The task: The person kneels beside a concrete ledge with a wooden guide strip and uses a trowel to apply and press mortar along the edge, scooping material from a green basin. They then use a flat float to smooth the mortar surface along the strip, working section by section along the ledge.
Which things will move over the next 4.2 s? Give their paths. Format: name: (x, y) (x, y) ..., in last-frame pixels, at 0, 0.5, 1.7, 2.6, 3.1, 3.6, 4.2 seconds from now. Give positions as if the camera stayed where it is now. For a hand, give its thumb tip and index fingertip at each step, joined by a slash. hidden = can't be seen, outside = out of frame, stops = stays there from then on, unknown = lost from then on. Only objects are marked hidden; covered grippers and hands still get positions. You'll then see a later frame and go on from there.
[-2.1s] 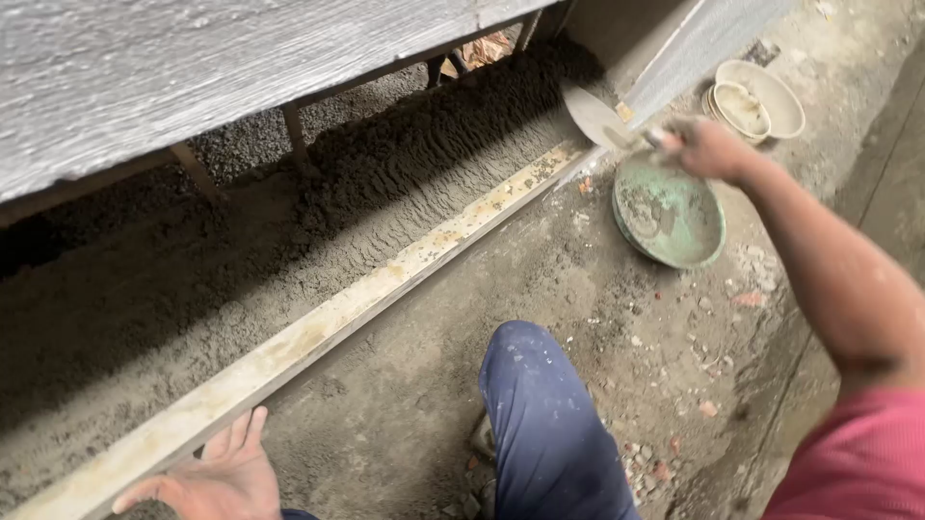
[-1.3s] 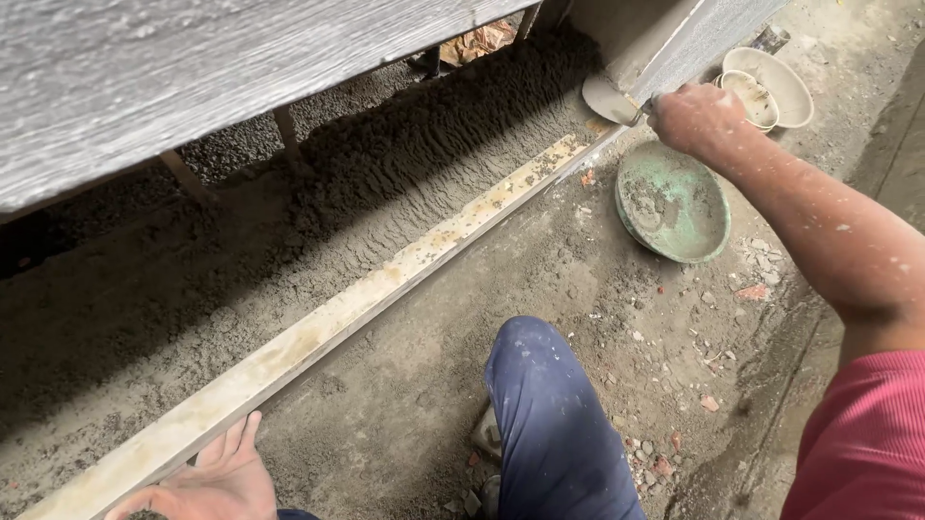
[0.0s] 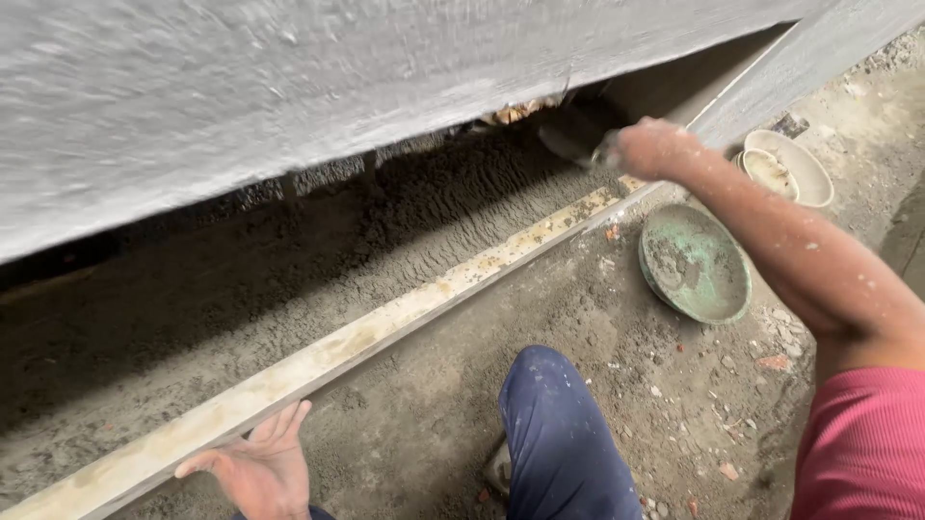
metal trowel with orange handle: (578, 146) (503, 183) (584, 192) (505, 226) (467, 195) (619, 145) (433, 199)
left hand: (172, 466)/(210, 417) (167, 465)/(230, 422) (168, 467)/(213, 413) (177, 477)/(217, 411) (177, 474)/(219, 415) (177, 466)/(230, 419) (190, 475)/(234, 416)
right hand: (603, 163)/(616, 163) (548, 198)/(548, 178) (633, 209)/(606, 195) (553, 250)/(555, 223) (544, 202)/(512, 193) (643, 156)/(637, 147) (477, 205)/(480, 189)

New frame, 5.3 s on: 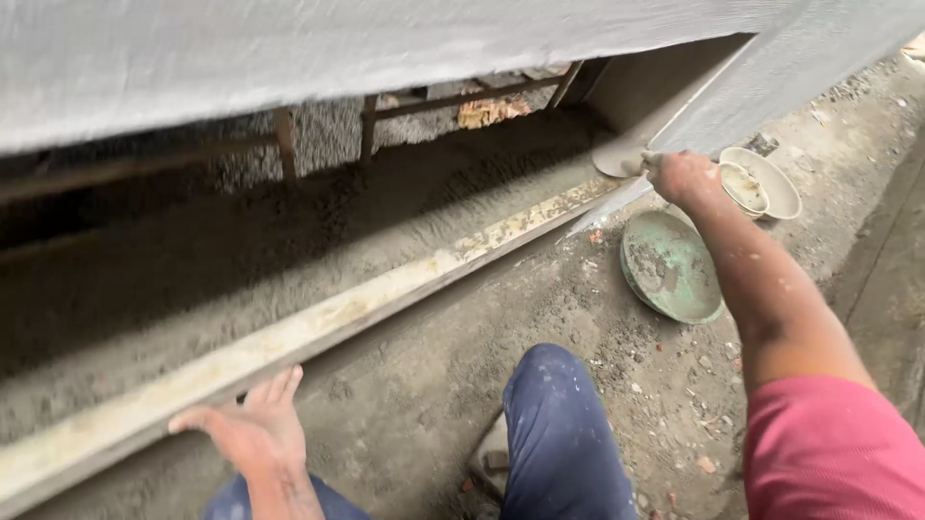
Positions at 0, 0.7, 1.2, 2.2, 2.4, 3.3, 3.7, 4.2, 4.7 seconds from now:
metal trowel with orange handle: (622, 159) (598, 122) (572, 128) (464, 166) (453, 192) (484, 171) (513, 164) (576, 126) (611, 144)
left hand: (161, 423)/(214, 391) (164, 428)/(213, 388) (169, 426)/(212, 400) (187, 414)/(237, 379) (193, 421)/(232, 389) (184, 432)/(227, 403) (188, 426)/(229, 401) (175, 425)/(216, 398) (169, 425)/(215, 394)
right hand: (653, 168)/(652, 164) (614, 131)/(635, 136) (592, 142)/(601, 131) (518, 215)/(515, 184) (508, 210)/(506, 194) (528, 177)/(519, 170) (548, 162)/(549, 155) (603, 149)/(595, 144) (644, 147)/(638, 146)

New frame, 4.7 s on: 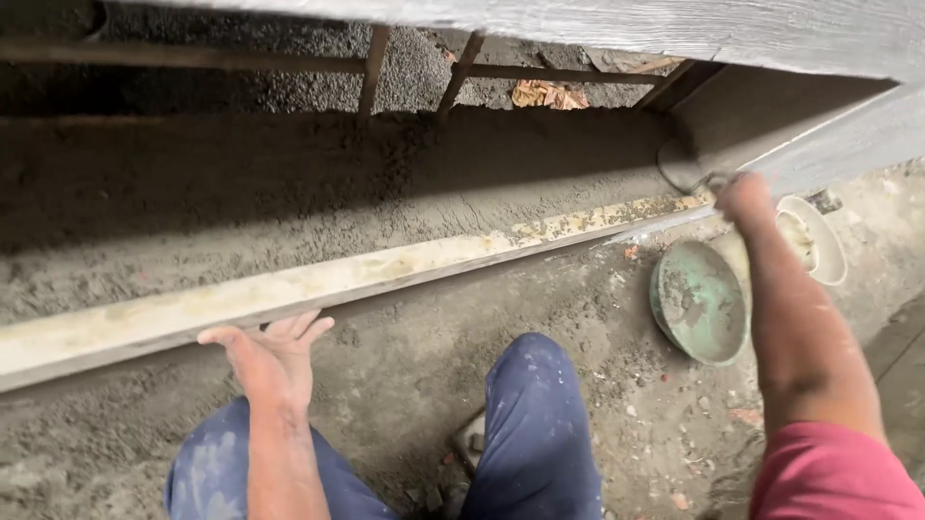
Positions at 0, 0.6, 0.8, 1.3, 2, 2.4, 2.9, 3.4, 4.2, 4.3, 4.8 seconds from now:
metal trowel with orange handle: (684, 169) (550, 150) (509, 169) (467, 184) (586, 190) (513, 243) (706, 179) (668, 191) (579, 199) (531, 216) (596, 184)
left hand: (192, 334)/(235, 314) (193, 341)/(236, 317) (202, 337)/(244, 312) (211, 333)/(254, 309) (211, 330)/(243, 318) (206, 333)/(236, 318) (191, 334)/(226, 310) (179, 339)/(219, 322) (190, 350)/(222, 322) (187, 349)/(221, 320) (170, 363)/(207, 334)
right hand: (718, 181)/(711, 178) (600, 182)/(598, 167) (557, 202)/(558, 180) (540, 218)/(537, 193) (635, 223)/(632, 207) (599, 273)/(582, 242) (735, 201)/(736, 195) (725, 207)/(713, 214) (626, 224)/(615, 219) (596, 254)/(587, 241) (647, 212)/(643, 194)

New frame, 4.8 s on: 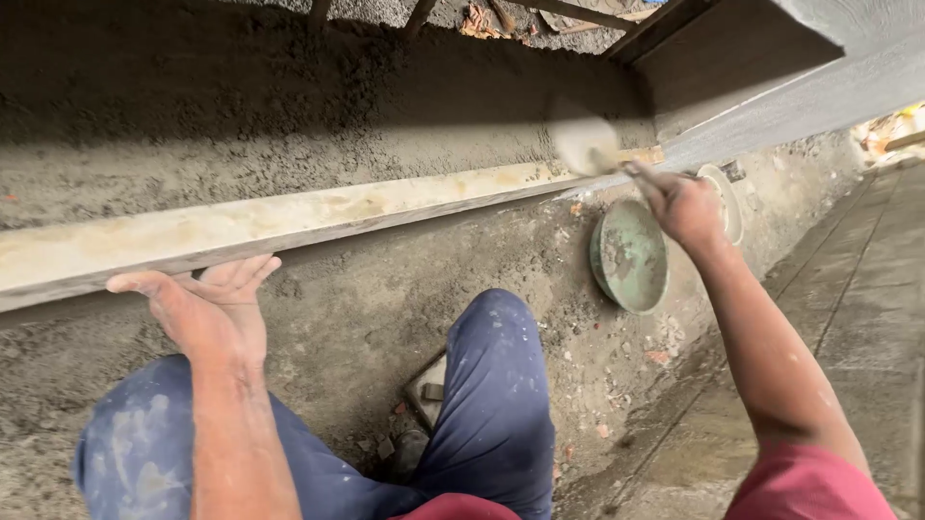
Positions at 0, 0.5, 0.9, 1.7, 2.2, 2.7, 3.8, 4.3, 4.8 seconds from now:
metal trowel with orange handle: (591, 147) (642, 157) (511, 169) (303, 287) (166, 380) outside outside outside (277, 390)
left hand: (110, 292)/(148, 266) (108, 284)/(147, 259) (83, 275)/(135, 256) outside/(62, 292) outside/(36, 295) outside (41, 265)/(134, 288) (75, 245)/(128, 257) (119, 255)/(134, 245)
right hand: (638, 180)/(635, 163) (678, 185)/(671, 179) (586, 213)/(579, 192) (337, 375)/(343, 353) (264, 410)/(297, 390) (41, 453)/(72, 429) outside outside (290, 404)/(288, 383)

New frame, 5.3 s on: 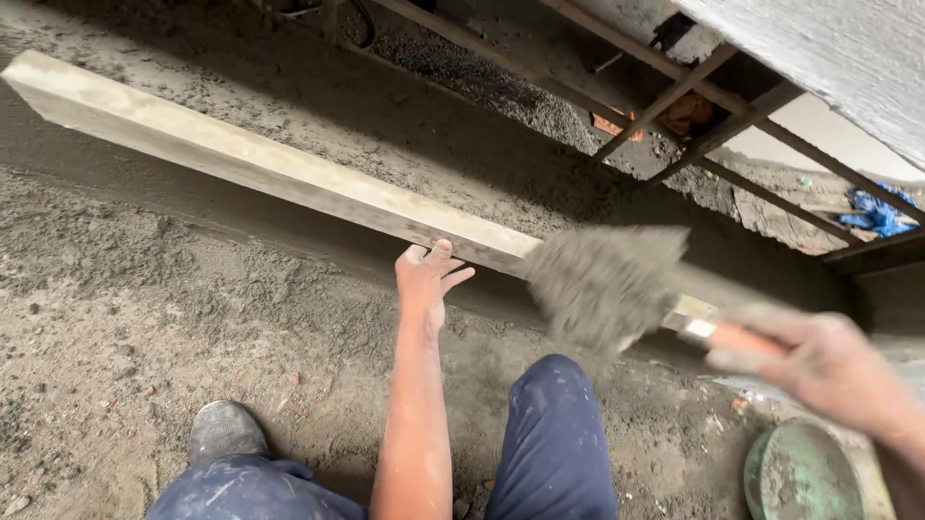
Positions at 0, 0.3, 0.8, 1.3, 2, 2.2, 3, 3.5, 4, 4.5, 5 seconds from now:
metal trowel with orange handle: (622, 295) (635, 173) (480, 368) (161, 310) (297, 285) (340, 306) (585, 323) (630, 125) (414, 335) (191, 278) (316, 294)
left hand: (446, 233)/(446, 247) (447, 238)/(450, 249) (431, 236)/(434, 237) (443, 225)/(439, 231) (438, 234)/(438, 235) (434, 244)/(440, 248) (442, 239)/(442, 247) (442, 245)/(446, 254) (445, 228)/(424, 225) (437, 224)/(412, 228) (440, 229)/(415, 229)
right hand: (715, 371)/(707, 341) (690, 244)/(703, 223) (527, 406)/(524, 382) (212, 335)/(230, 336) (312, 340)/(321, 331) (381, 356)/(383, 347) (685, 396)/(671, 369) (655, 237)/(676, 214) (467, 386)/(471, 386) (234, 302)/(233, 309) (353, 317)/(351, 322)

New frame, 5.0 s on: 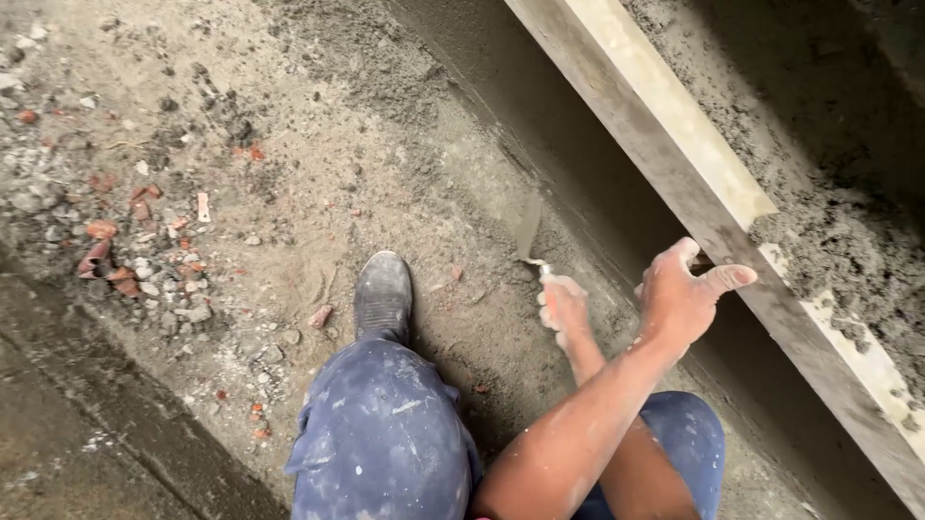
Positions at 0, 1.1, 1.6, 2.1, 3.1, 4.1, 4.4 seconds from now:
metal trowel with orange handle: (529, 237) (539, 254) (626, 436) outside (500, 226) (537, 256) (516, 283)
left hand: (762, 274)/(699, 247) (733, 255)/(695, 249) (725, 273)/(694, 271) (711, 272)/(675, 272) (768, 262)/(706, 237) (725, 248)/(689, 259) (738, 246)/(695, 270)
right hand: (548, 280)/(541, 281) (550, 310)/(562, 314) (673, 500)/(687, 462) outside (516, 270)/(525, 274) (550, 305)/(562, 300) (535, 328)/(545, 328)

